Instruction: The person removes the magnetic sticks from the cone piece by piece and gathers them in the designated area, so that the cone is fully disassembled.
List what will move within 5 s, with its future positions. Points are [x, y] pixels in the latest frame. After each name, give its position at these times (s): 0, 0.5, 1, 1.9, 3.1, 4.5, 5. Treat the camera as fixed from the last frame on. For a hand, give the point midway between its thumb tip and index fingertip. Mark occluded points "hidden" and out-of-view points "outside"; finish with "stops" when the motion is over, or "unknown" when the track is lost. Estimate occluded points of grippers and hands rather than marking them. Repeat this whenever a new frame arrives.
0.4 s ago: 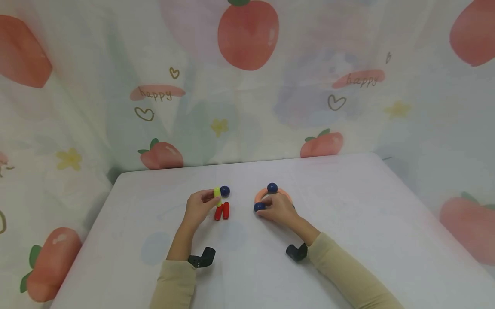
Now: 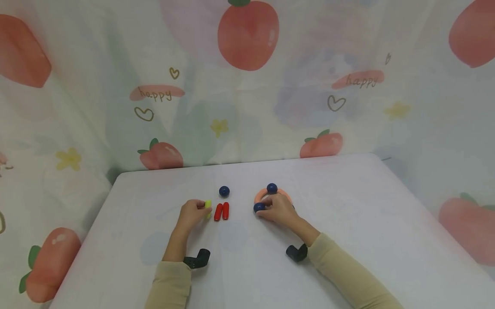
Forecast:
dark blue magnetic ball: [259, 208] [259, 208] [259, 207] [262, 215] [273, 221] [273, 221] [257, 206]
curved peach magnetic stick: [260, 195] [260, 195] [260, 195] [259, 199] [259, 202] [258, 208] [258, 208]
left hand: [217, 206] [219, 209] [221, 208] [267, 209] [273, 214] [284, 221] [269, 207]
right hand: [267, 209] [267, 210] [268, 209] [272, 215] [279, 221] [287, 222] [288, 222]

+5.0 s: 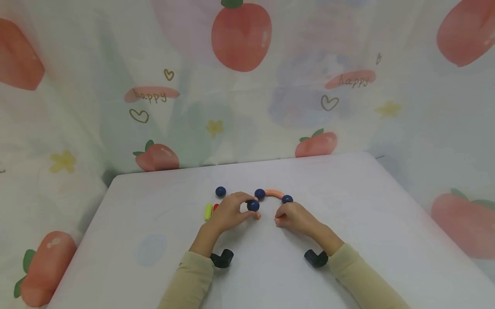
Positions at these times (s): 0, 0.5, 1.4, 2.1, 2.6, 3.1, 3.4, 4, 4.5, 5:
dark blue magnetic ball: [253, 205] [229, 194] [208, 191] stops
dark blue magnetic ball: [287, 200] [287, 200] [287, 200] [287, 200] [287, 200] [286, 204] [286, 203] [285, 209] stops
curved peach magnetic stick: [279, 220] [279, 220] [279, 221] [279, 220] [276, 223] [282, 219] [283, 219] [280, 221] [279, 222] [267, 226]
left hand: [265, 207] [240, 195] [218, 190] [219, 190] [224, 183] [278, 211] [291, 213] [291, 219] [289, 222] [279, 223]
right hand: [284, 221] [284, 221] [284, 221] [283, 221] [280, 222] [297, 201] [295, 201] [292, 207] stops

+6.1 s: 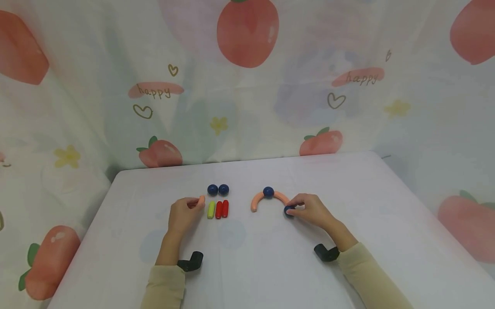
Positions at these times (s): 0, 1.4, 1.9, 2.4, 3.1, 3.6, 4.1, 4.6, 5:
dark blue magnetic ball: [289, 210] [290, 211] [290, 211] [288, 213] [286, 217] [283, 219] [280, 221] [273, 224] [274, 224]
curved peach magnetic stick: [282, 197] [282, 197] [282, 197] [282, 197] [282, 197] [282, 197] [282, 197] [282, 197] [286, 210]
left hand: [213, 200] [213, 204] [213, 204] [214, 200] [263, 214] [278, 224] stops
right hand: [295, 209] [296, 209] [296, 208] [294, 211] [292, 214] [290, 216] [288, 218] [284, 221] [291, 217]

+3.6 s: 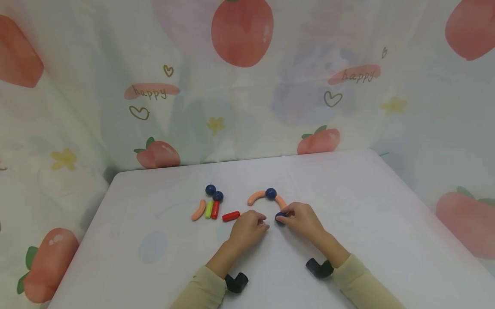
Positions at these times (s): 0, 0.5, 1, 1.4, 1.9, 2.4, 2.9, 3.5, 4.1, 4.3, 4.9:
dark blue magnetic ball: [281, 218] [278, 220] [271, 223] [272, 223] [271, 223] [262, 214] [219, 187] [198, 186] stops
curved peach magnetic stick: [281, 203] [281, 203] [281, 203] [279, 210] stops
left hand: [276, 223] [277, 224] [276, 224] [279, 223] [282, 222] [274, 214] [230, 187] [209, 185] [209, 186] [209, 186] [205, 185]

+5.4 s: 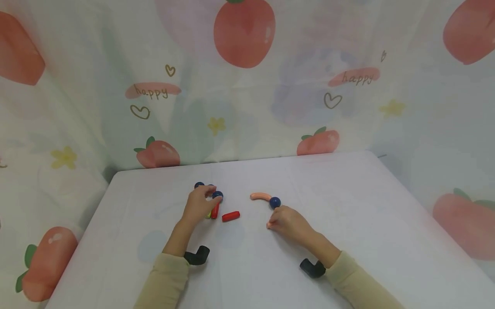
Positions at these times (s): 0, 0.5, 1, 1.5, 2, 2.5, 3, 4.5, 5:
dark blue magnetic ball: [275, 203] [275, 203] [275, 203] [280, 209] stops
curved peach magnetic stick: [275, 217] [276, 219] [277, 217] [273, 221] [269, 224] [268, 228] [243, 246] [181, 217] [190, 207]
left hand: [228, 192] [264, 215] [287, 219] [283, 223] [279, 226] [278, 231] [252, 245] [192, 216] [200, 207]
right hand: [277, 226] [288, 203] [289, 195] [287, 204] [286, 214] stops

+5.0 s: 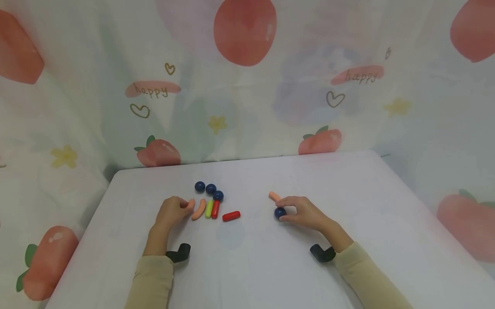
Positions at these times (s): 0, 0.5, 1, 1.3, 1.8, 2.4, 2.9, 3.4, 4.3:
dark blue magnetic ball: [280, 213] [280, 213] [281, 213] [283, 216] [282, 221] [284, 221] [281, 217] [271, 204] [250, 191]
curved peach magnetic stick: [275, 197] [275, 197] [273, 201] [268, 208] [271, 215] [264, 227] [231, 242] [181, 238] [178, 207]
left hand: [200, 207] [204, 206] [217, 199] [245, 208] [276, 213] [270, 226] [240, 243] [192, 237] [184, 211]
right hand: [287, 213] [286, 214] [288, 215] [291, 217] [290, 223] [291, 221] [289, 217] [279, 204] [258, 191]

